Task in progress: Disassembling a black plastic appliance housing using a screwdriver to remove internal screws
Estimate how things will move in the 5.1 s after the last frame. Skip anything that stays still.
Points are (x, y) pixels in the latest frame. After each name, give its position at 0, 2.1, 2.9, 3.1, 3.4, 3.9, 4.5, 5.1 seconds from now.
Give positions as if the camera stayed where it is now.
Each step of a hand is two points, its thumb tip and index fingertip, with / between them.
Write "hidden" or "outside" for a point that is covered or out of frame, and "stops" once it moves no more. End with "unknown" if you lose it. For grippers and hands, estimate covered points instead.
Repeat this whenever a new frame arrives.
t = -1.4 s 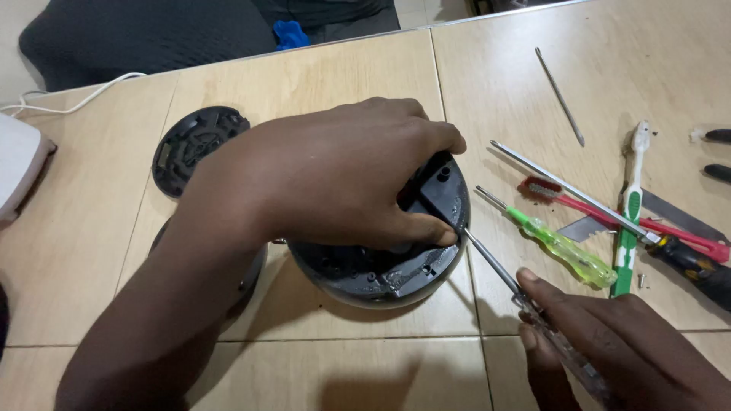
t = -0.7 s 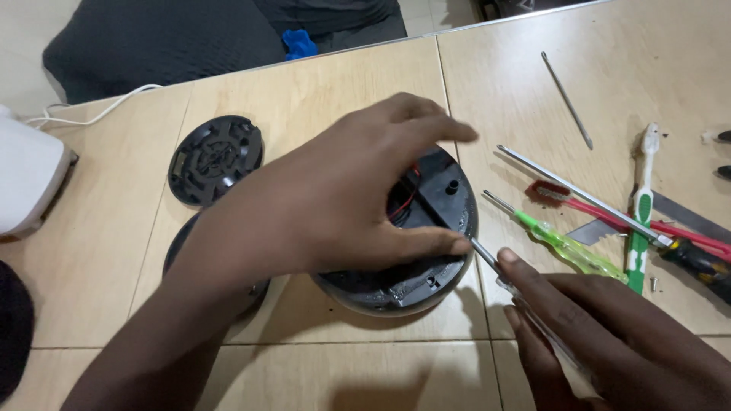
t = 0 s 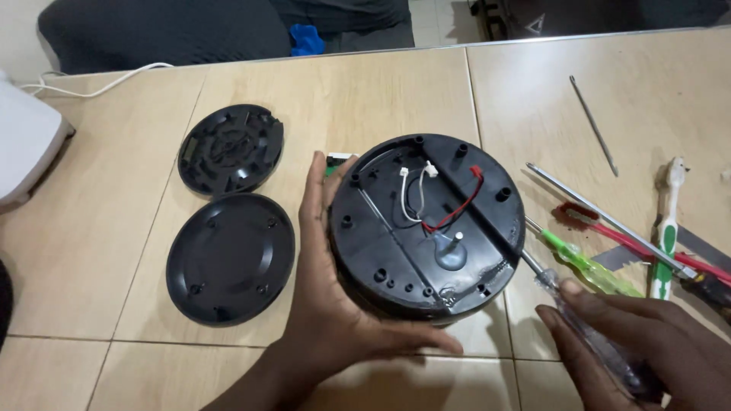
round black plastic housing with wires: (426, 226) (445, 263) (440, 265) (438, 268) (440, 270) (427, 270) (427, 278) (432, 280)
clear-handled screwdriver: (577, 314) (617, 341) (606, 323) (598, 325) (599, 326) (652, 347) (604, 315) (595, 307)
left hand: (437, 353)/(315, 154) (408, 367)/(395, 171) (399, 363)/(388, 163) (396, 362)/(395, 162) (399, 361)/(406, 172) (364, 346)/(387, 193) (381, 359)/(413, 184) (384, 367)/(411, 182)
right hand: (546, 317)/(562, 279) (632, 338)/(594, 335) (590, 329)/(590, 301) (602, 336)/(597, 319) (593, 328)/(583, 321) (632, 302)/(647, 291) (614, 306)/(585, 350) (603, 334)/(591, 280)

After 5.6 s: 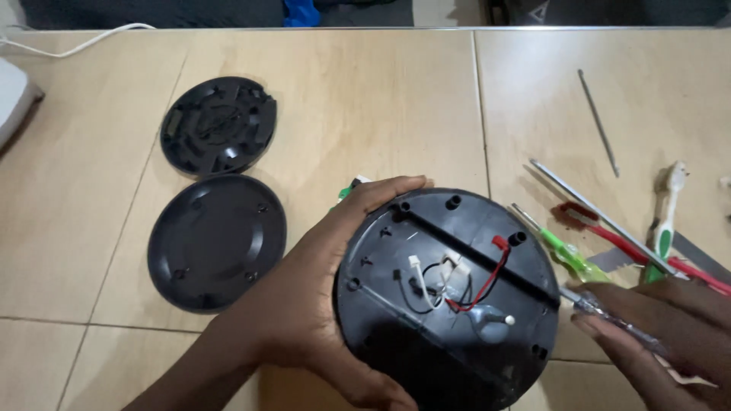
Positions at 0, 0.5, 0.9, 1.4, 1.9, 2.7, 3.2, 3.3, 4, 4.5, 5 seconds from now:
round black plastic housing with wires: (448, 299) (445, 299) (435, 301) (427, 302) (423, 300) (425, 297) (426, 304) (421, 305) (435, 305) (444, 320) (450, 331)
clear-handled screwdriver: (605, 315) (615, 323) (620, 327) (597, 307) (594, 288) (583, 295) (604, 320) (591, 310) (586, 293) (609, 339) (594, 343)
left hand: (393, 400)/(422, 185) (394, 406)/(425, 186) (381, 410)/(412, 178) (374, 408)/(408, 184) (372, 405)/(403, 183) (374, 407)/(403, 180) (379, 410)/(413, 187) outside/(410, 185) outside/(415, 189) outside/(416, 180) outside/(438, 207)
right hand: (590, 321)/(581, 295) (582, 300)/(570, 312) (622, 334)/(593, 310) (588, 308)/(575, 278) (595, 293)/(578, 277) (577, 297)/(558, 279) (580, 289)/(576, 317) (579, 315)/(581, 304) (595, 292)/(592, 314) (582, 339)/(587, 323) (598, 339)/(581, 330)

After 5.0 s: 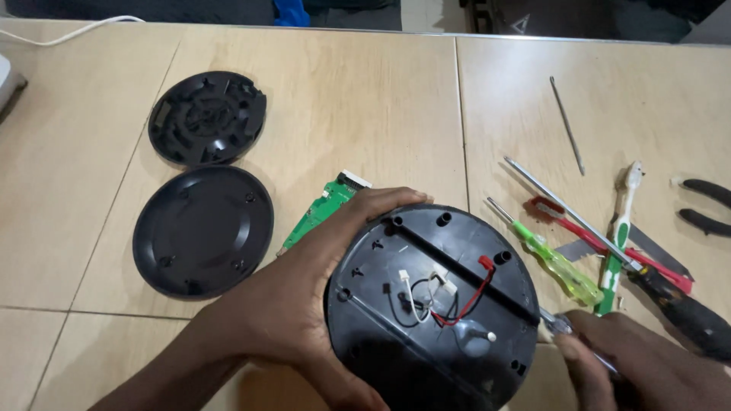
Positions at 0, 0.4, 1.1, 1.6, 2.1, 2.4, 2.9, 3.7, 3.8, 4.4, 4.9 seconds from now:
round black plastic housing with wires: (433, 311) (429, 309) (418, 314) (421, 308) (418, 306) (415, 313) (401, 294) (402, 274) (400, 267) (397, 266) (403, 267)
clear-handled screwdriver: (571, 336) (562, 307) (590, 340) (580, 324) (600, 331) (604, 336) (548, 286) (560, 265) (552, 262) (530, 240) (526, 239)
left hand: (375, 403)/(425, 201) (377, 403)/(417, 196) outside/(415, 202) (367, 409)/(413, 198) (366, 407)/(411, 197) outside/(410, 203) (354, 393)/(391, 183) (363, 372)/(374, 172) (367, 370)/(374, 168) (362, 372)/(373, 169) (371, 376)/(377, 170)
right hand: (574, 332)/(559, 324) (570, 315)/(557, 329) (557, 329)/(560, 313) (575, 338)/(573, 291) (576, 327)/(575, 296) (578, 336)/(580, 303) (541, 284)/(538, 292) (540, 270)/(548, 242) (531, 261)/(537, 239) (544, 231)/(530, 261) (532, 255)/(529, 230)

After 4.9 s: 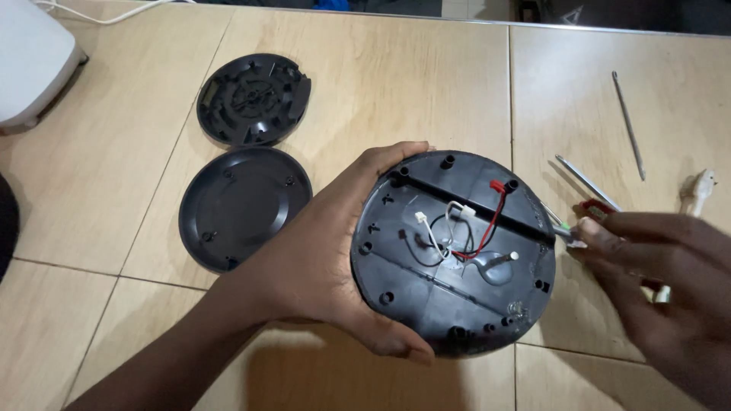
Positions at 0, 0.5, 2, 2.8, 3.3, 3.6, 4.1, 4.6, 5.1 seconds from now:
round black plastic housing with wires: (453, 252) (459, 254) (455, 254) (459, 252) (460, 254) (463, 253) (464, 256) (461, 253) (464, 270)
clear-handled screwdriver: (580, 240) (613, 263) (582, 248) (620, 250) (597, 247) (596, 239) (597, 242) (594, 241) (595, 264)
left hand: (414, 359)/(431, 150) (417, 358)/(434, 149) (413, 354)/(432, 148) (417, 357)/(428, 147) (420, 355)/(430, 149) (422, 358)/(431, 148) (424, 360)/(432, 149) (419, 362)/(431, 150) (412, 368)/(447, 156)
right hand: (585, 258)/(584, 230) (576, 256)/(585, 238) (597, 248)/(587, 225) (603, 250)/(582, 223) (607, 247)/(583, 250) (603, 232)/(621, 287) (606, 244)/(579, 243) (608, 242)/(579, 238) (612, 259)/(585, 273)

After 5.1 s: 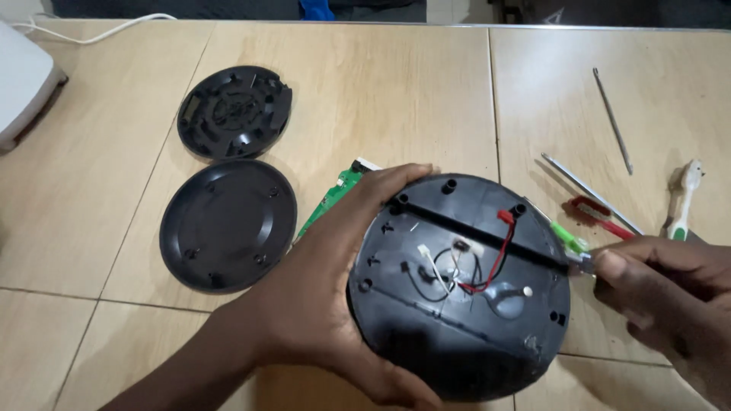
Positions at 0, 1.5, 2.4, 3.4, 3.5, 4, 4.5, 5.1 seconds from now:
round black plastic housing with wires: (459, 287) (465, 283) (470, 285) (460, 294) (460, 288) (460, 291) (459, 282) (429, 252)
clear-handled screwdriver: (589, 264) (629, 278) (629, 286) (632, 287) (610, 277) (616, 292) (604, 272) (552, 210)
left hand: (412, 395)/(434, 168) (419, 399)/(434, 170) (425, 397)/(441, 171) (406, 400)/(431, 174) (409, 392)/(434, 172) (413, 399)/(442, 175) (408, 384)/(433, 162) (398, 368)/(395, 147)
right hand: (606, 258)/(581, 274) (603, 283)/(610, 258) (597, 290)/(611, 260) (621, 295)/(614, 276) (615, 291)/(611, 264) (618, 265)/(595, 302) (602, 283)/(604, 268) (549, 187)/(556, 221)

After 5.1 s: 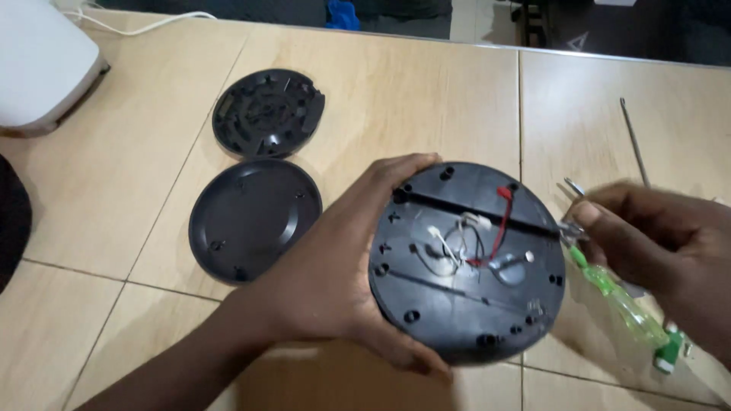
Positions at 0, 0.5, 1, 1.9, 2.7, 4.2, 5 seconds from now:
round black plastic housing with wires: (467, 263) (464, 264) (462, 275) (451, 270) (468, 269) (478, 271) (482, 270)
clear-handled screwdriver: (576, 233) (598, 231) (586, 236) (605, 246) (615, 254) (614, 253) (567, 275)
left hand: (432, 369)/(438, 159) (429, 376)/(434, 158) (427, 387)/(433, 161) (411, 382)/(424, 158) (424, 378)/(436, 160) (428, 373)/(445, 162) (440, 357)/(462, 161)
right hand: (575, 210)/(579, 244) (598, 232)/(587, 229) (580, 230)/(583, 230) (582, 251)/(593, 223) (582, 255)/(588, 240) (590, 250)/(581, 256) (578, 262)/(569, 319)

